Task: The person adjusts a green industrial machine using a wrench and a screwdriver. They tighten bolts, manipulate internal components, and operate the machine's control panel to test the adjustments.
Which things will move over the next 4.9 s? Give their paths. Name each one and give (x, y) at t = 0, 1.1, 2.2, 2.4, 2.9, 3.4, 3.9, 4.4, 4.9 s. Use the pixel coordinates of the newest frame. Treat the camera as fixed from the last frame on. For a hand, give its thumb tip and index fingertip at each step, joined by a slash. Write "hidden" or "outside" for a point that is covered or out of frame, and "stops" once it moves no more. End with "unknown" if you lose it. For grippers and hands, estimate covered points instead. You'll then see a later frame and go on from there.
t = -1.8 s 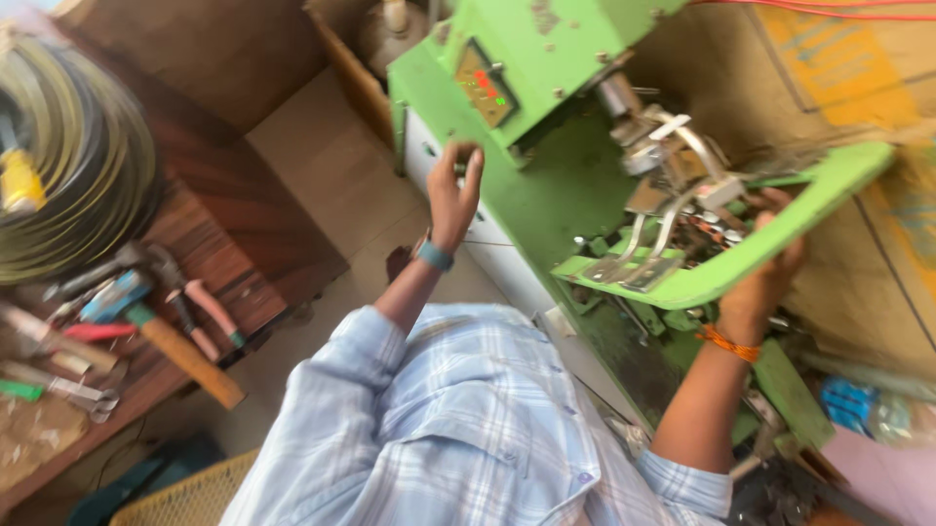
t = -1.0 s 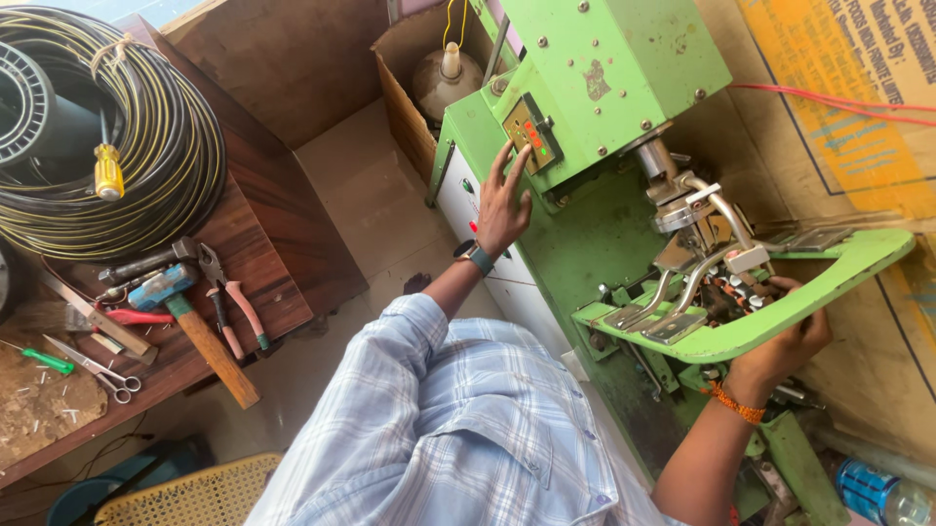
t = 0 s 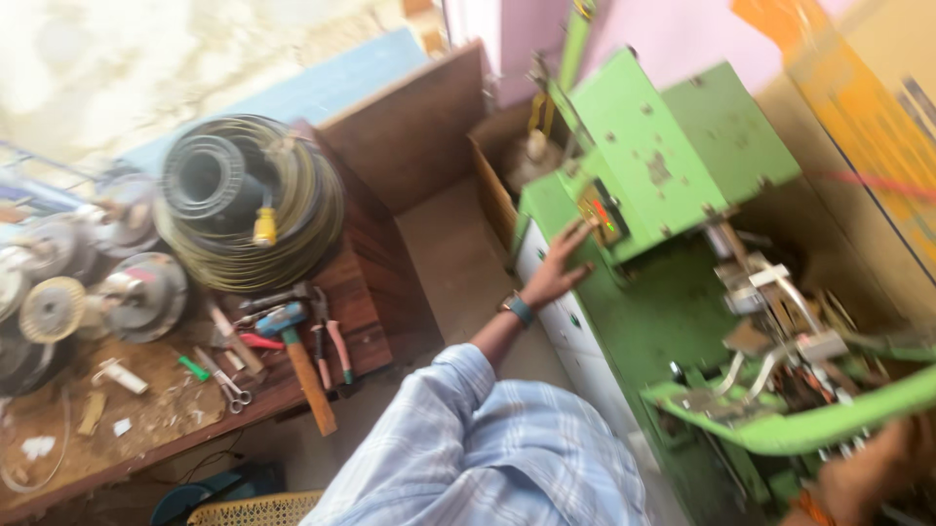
copper-wound stator: (822, 383) (789, 395) (811, 395) (819, 394) (828, 398) (827, 395) (821, 392) stops
left hand: (595, 267)/(596, 217) (576, 269)/(579, 220) (580, 267)/(584, 221) (581, 268)/(584, 222) (584, 270)/(588, 223) (590, 273)/(588, 220) (593, 276)/(593, 220) (598, 258)/(587, 196) (547, 292)/(535, 275)
right hand: (872, 400)/(879, 387) (880, 415)/(863, 407) (895, 415)/(866, 392) (897, 416)/(868, 396) (906, 414)/(873, 398) (910, 415)/(874, 396) (907, 415)/(876, 397) (906, 410)/(880, 391) (901, 400)/(886, 379)

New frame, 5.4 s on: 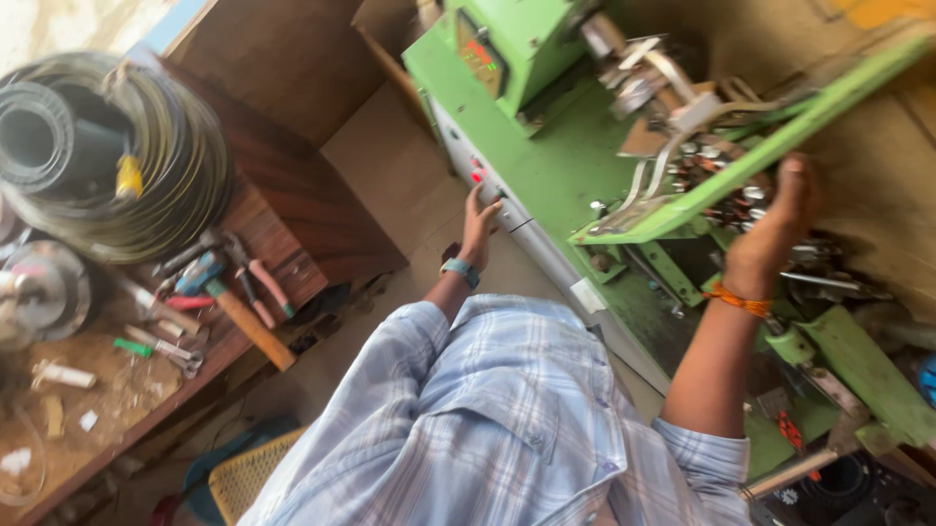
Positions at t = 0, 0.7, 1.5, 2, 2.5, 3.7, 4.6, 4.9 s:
left hand: (502, 193)/(480, 169) (474, 196)/(460, 187) (489, 221)/(496, 220) (425, 249)/(426, 247) (342, 280)/(309, 241) (333, 284)/(322, 247) stops
right hand: (794, 163)/(777, 161) (780, 155)/(765, 165) (786, 156)/(760, 166) (768, 160)/(747, 166) (779, 162)/(740, 156) (783, 172)/(738, 169) (784, 166)/(749, 173) (782, 165)/(748, 177)

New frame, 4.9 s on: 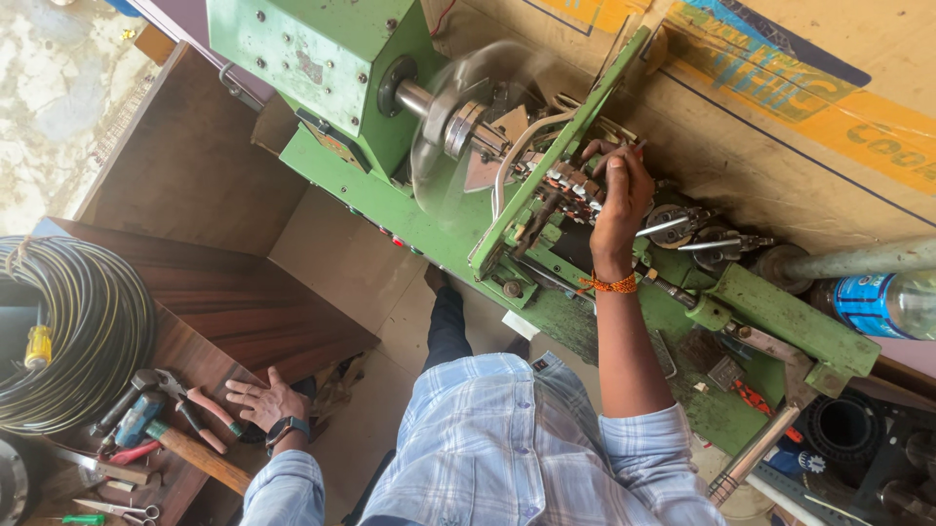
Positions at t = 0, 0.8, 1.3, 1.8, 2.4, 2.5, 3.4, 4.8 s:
right hand: (618, 158)/(600, 176) (620, 156)/(586, 158) (619, 156)/(585, 155) (618, 156)/(585, 159) (619, 154)/(585, 152) stops

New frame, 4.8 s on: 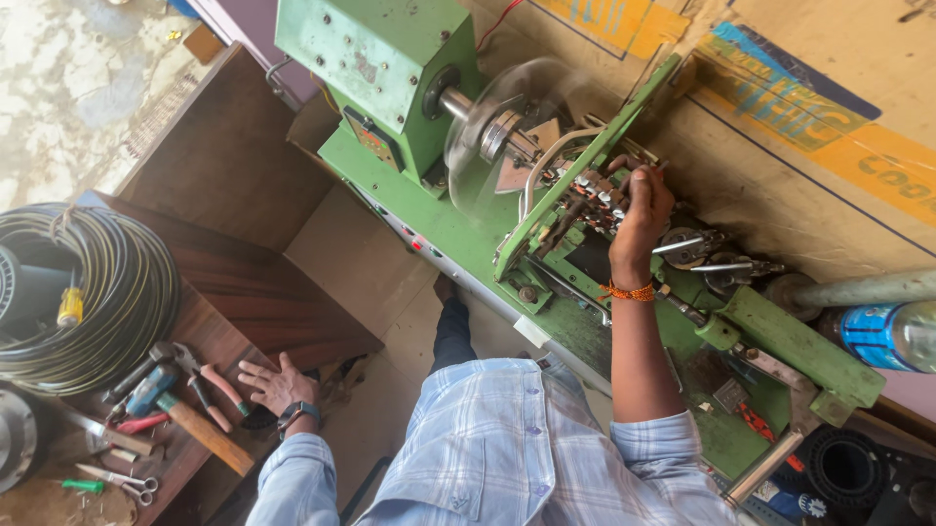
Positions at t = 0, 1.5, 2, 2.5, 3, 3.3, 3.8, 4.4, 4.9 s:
rotating spindle with bent metal arm: (483, 129) (483, 129) (483, 129) (483, 129) (483, 129) (469, 123) (455, 171) (438, 121) (438, 121)
left hand: (297, 372)/(277, 340) (280, 321)/(279, 312) (265, 204)/(270, 185) (461, 105)/(468, 88) (477, 228)/(487, 223) (524, 139)/(529, 133) (570, 89)/(568, 76) (439, 199)/(447, 213) (523, 95)/(535, 95)
right hand: (642, 171)/(613, 171) (632, 169)/(609, 171) (665, 177)/(646, 191) (667, 194)/(667, 179) (661, 201)/(666, 190) (659, 199)/(669, 191) (660, 201)/(679, 187) (693, 197)/(674, 193) (693, 195)/(696, 188)

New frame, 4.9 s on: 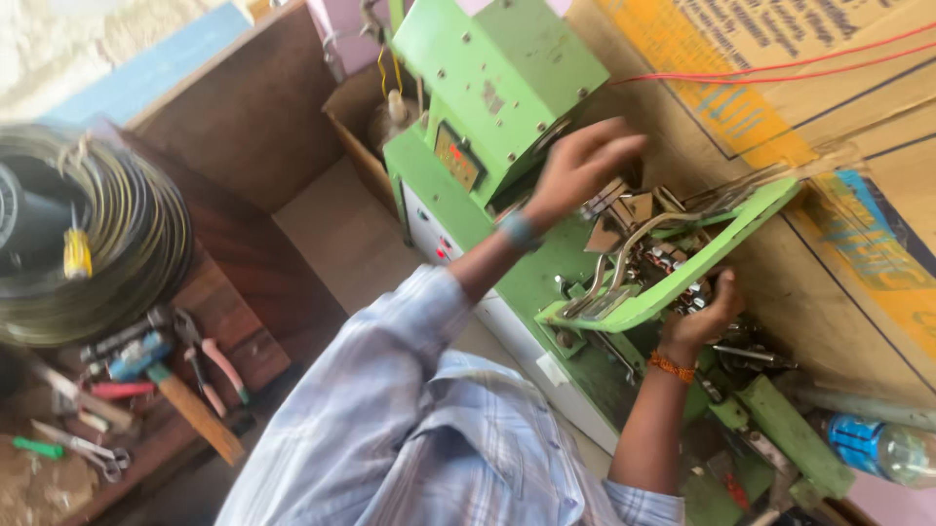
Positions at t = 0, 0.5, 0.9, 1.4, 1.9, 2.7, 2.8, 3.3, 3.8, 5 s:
rotating spindle with bent metal arm: (603, 193) (586, 197) (602, 192) (582, 193) (590, 203) (591, 200) (585, 200) (571, 198) (567, 207) (567, 207)
steel lever handle: (737, 523) (737, 523) (737, 523) (737, 523) outside outside stops
copper-wound stator: (673, 272) (682, 273) (677, 274) (678, 292) (678, 292) (678, 292) (678, 292) (685, 292) (701, 305) (682, 295)
left hand: (614, 155)/(619, 155) (673, 155)/(666, 137) (590, 198)/(590, 190) (568, 312)/(578, 281) (530, 338)/(556, 305) (538, 323)/(574, 295) (539, 322)/(579, 295) (562, 324)/(602, 296) (538, 268)/(543, 259) (606, 281)/(614, 273)
right hand: (729, 280)/(729, 272) (690, 276)/(742, 271) (703, 274)/(725, 265) (766, 335)/(749, 327) outside outside outside (676, 307)/(709, 275) (700, 323)/(723, 296) (691, 310)/(705, 291)

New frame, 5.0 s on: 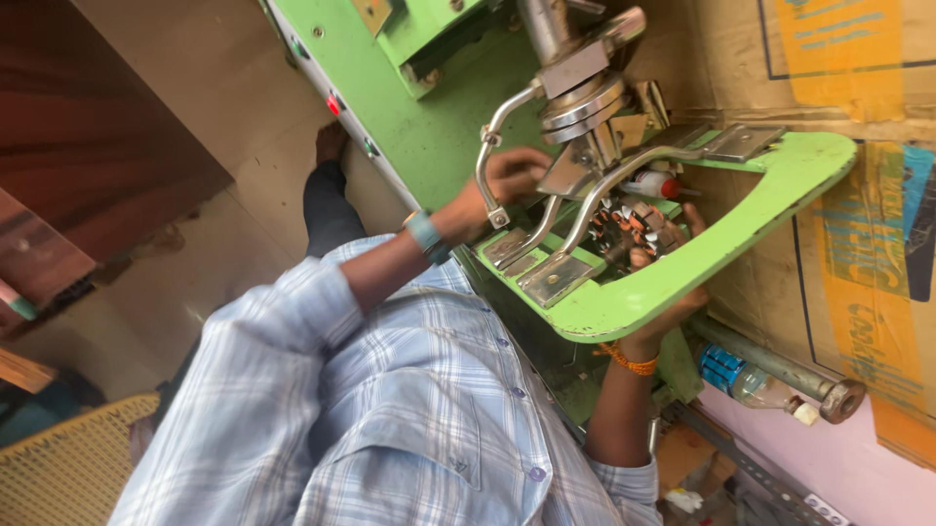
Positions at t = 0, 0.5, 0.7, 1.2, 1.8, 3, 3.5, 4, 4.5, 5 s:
green-handled screwdriver: outside outside outside outside hidden (553, 233) (554, 255) (545, 254) (547, 251) (562, 252)
copper-wound stator: (632, 231) (605, 252) hidden hidden hidden (642, 242) (639, 246) (638, 246) (642, 246) (647, 244)
left hand: (543, 179)/(553, 168) (398, 155)/(399, 148) (456, 208)/(458, 189) outside outside (605, 209)/(660, 176) (617, 249)/(663, 228) (623, 252)/(663, 236) (627, 248)/(665, 234) (626, 249)/(660, 229)
right hand: (634, 246)/(653, 222) (605, 291)/(618, 272) (603, 314)/(599, 297) (470, 257)/(468, 249) (408, 344)/(405, 332) (632, 290)/(647, 270) (628, 287)/(637, 274) (623, 292)/(639, 283) (622, 288)/(638, 279) (633, 294)/(648, 283)

